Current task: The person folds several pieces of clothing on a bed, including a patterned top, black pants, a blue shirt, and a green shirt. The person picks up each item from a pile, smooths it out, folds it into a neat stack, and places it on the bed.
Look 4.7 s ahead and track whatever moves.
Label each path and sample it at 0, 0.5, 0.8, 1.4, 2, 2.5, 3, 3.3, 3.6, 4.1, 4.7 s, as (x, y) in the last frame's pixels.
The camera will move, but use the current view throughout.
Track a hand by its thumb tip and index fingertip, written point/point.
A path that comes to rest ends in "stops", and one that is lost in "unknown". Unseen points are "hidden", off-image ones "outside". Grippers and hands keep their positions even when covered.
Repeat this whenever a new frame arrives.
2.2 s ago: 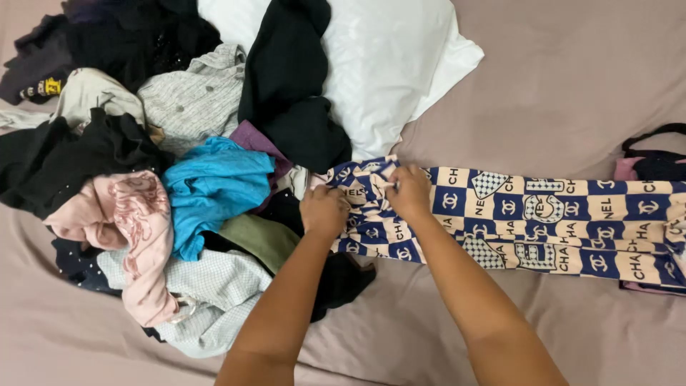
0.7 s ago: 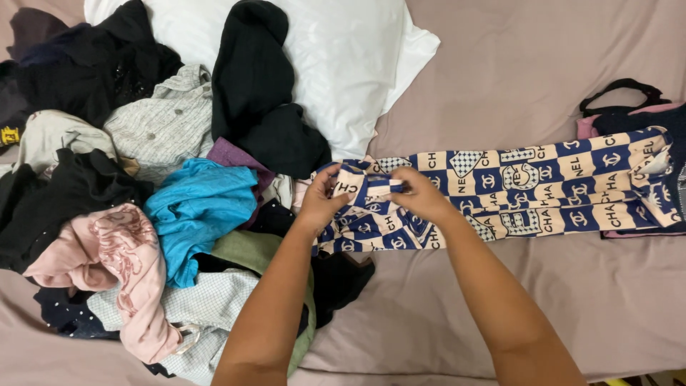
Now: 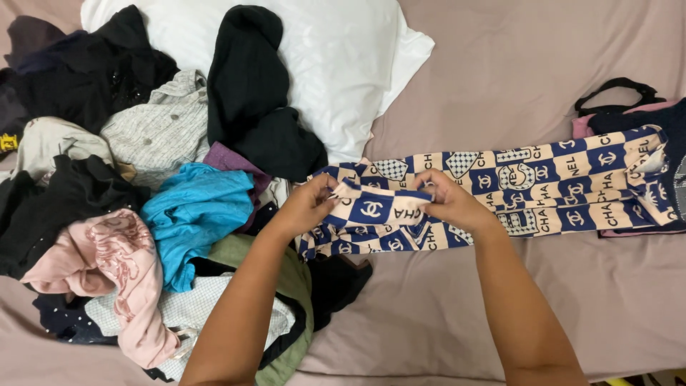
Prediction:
navy and cream checkered logo top: (488, 198) (482, 191) (481, 188) (496, 188) (496, 189) (489, 196) (493, 192) (473, 193) (450, 194) (424, 201) (395, 203)
left hand: (335, 200)/(333, 188) (330, 215)/(332, 198) (322, 220)/(312, 195) (449, 211)/(445, 180) (592, 220)/(597, 189) (608, 218)/(618, 195) (598, 206)/(589, 181) (539, 169)/(537, 165) (501, 192)/(492, 187) (472, 214)/(458, 191) (349, 199)/(357, 199)
right hand: (422, 209)/(416, 188) (388, 207)/(385, 195) (390, 208)/(389, 196) (639, 179)/(677, 171) (656, 173)/(677, 162) (649, 175)/(648, 175) (649, 177)/(645, 165) (572, 184)/(575, 163) (505, 214)/(501, 191) (544, 197)/(558, 195) (411, 196)/(435, 165)

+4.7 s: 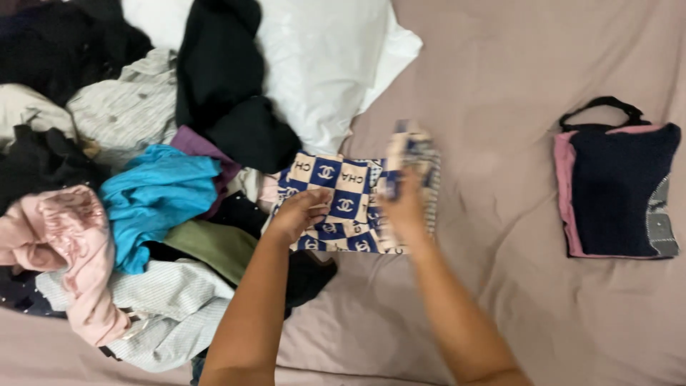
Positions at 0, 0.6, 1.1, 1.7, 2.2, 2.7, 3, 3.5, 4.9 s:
navy and cream checkered logo top: (362, 202) (348, 202) (329, 197) (473, 224) (574, 194) (596, 160) (541, 169) (546, 171) (567, 187)
left hand: (317, 194)/(327, 194) (289, 202)/(288, 193) (317, 195)/(310, 202) (464, 214)/(483, 207) (639, 188)/(658, 184) (607, 147)/(621, 147) (552, 194)/(542, 189) (553, 195)/(525, 182) (580, 133)/(575, 126)
right hand: (378, 196)/(404, 167) (380, 197)/(402, 181) (358, 199)/(357, 178) (544, 335)/(520, 324) outside/(648, 193) outside (612, 196)/(614, 198) (613, 205)/(618, 204) (643, 136)/(634, 133)

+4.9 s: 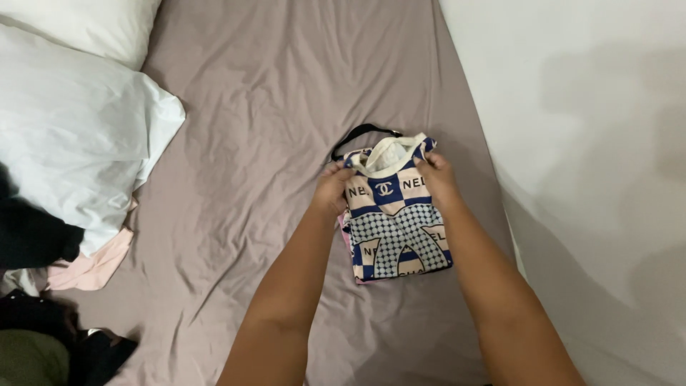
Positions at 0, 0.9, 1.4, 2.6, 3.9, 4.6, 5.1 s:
navy and cream checkered logo top: (397, 210) (371, 190) stops
black long-sleeved top: (32, 228) (32, 228) (32, 228) outside outside (150, 357) (175, 362)
left hand: (354, 170)/(352, 162) (243, 256)/(224, 235) (45, 318)/(29, 294) outside outside (57, 374)/(114, 341) outside/(91, 353)
right hand: (416, 160)/(415, 156) (307, 259)/(298, 250) (73, 304)/(52, 295) outside outside outside outside

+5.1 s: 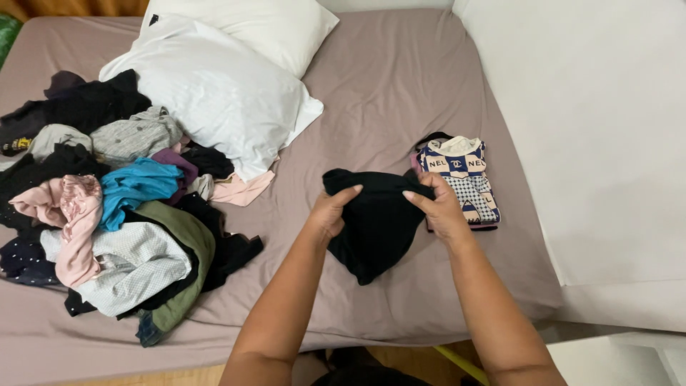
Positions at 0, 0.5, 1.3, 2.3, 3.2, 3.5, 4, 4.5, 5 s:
black long-sleeved top: (375, 217) (342, 204) (293, 123) (279, 196) (299, 131) (269, 145) (299, 136) (294, 103) (318, 194)
left hand: (358, 188)/(357, 181) (297, 171)/(298, 161) (174, 78)/(175, 74) (270, 226)/(272, 214) (169, 107)/(170, 93) (113, 112)/(132, 87) (171, 84)/(177, 76) (138, 144)/(147, 124) (199, 250)/(214, 236)
right hand: (407, 194)/(424, 192) (399, 200)/(404, 178) (442, 107)/(438, 99) (333, 167)/(334, 158) (474, 131)/(481, 115) (523, 142)/(506, 118) (456, 101)/(448, 95) (479, 175)/(476, 161) (429, 278)/(429, 271)

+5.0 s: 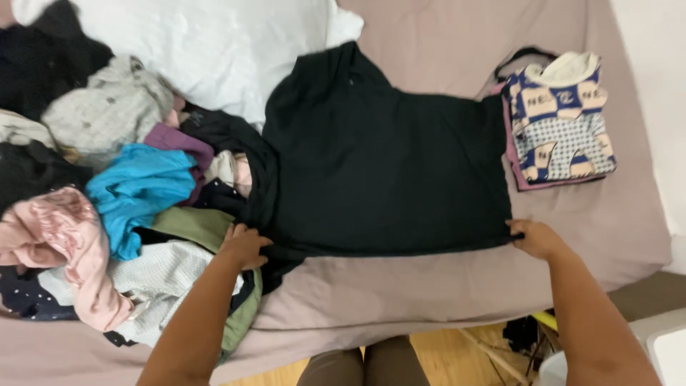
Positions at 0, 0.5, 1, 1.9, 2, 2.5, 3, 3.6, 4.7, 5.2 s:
black long-sleeved top: (381, 172) (384, 157) (379, 151) (374, 177) (373, 181) (359, 182) (350, 176) (368, 174) (385, 165) (400, 173)
left hand: (262, 263)/(271, 240) (271, 183)/(241, 155) (260, 197)/(251, 198) (244, 179)/(241, 170) (247, 178)/(250, 166) (242, 172)/(245, 158) (254, 190)/(228, 161) (268, 203)/(266, 196) (319, 233)/(306, 212) (403, 226)/(407, 204)
right hand: (516, 244)/(514, 236) (492, 193)/(505, 189) (509, 188)/(513, 193) (393, 198)/(388, 185) (347, 202)/(338, 192) (269, 191)/(256, 174) (256, 142)/(257, 138) (425, 128)/(394, 112) (509, 204)/(502, 202) (537, 205)/(542, 195)

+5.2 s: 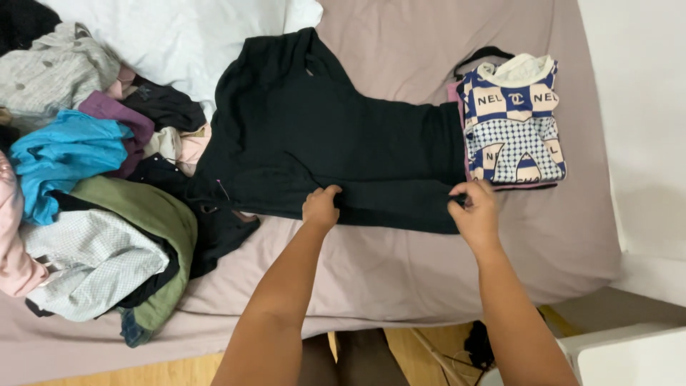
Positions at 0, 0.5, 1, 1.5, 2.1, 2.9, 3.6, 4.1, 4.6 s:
black long-sleeved top: (334, 155) (332, 158) (330, 155) (334, 152) (330, 164) (324, 168) (331, 185) (322, 188) (330, 191)
left hand: (333, 210)/(340, 188) (312, 189)/(308, 173) (249, 208)/(253, 191) (244, 202)/(240, 197) (245, 84)/(243, 62) (211, 84)/(213, 81) (214, 162)/(213, 152) (245, 159)/(237, 142) (237, 170)/(244, 151)
right hand: (455, 198)/(459, 188) (449, 213)/(460, 204) (455, 215)/(468, 202) (383, 171)/(384, 164) (419, 137)/(417, 126) (448, 152)/(451, 145) (452, 196)/(450, 192) (346, 137)/(358, 118) (366, 111)/(368, 97)

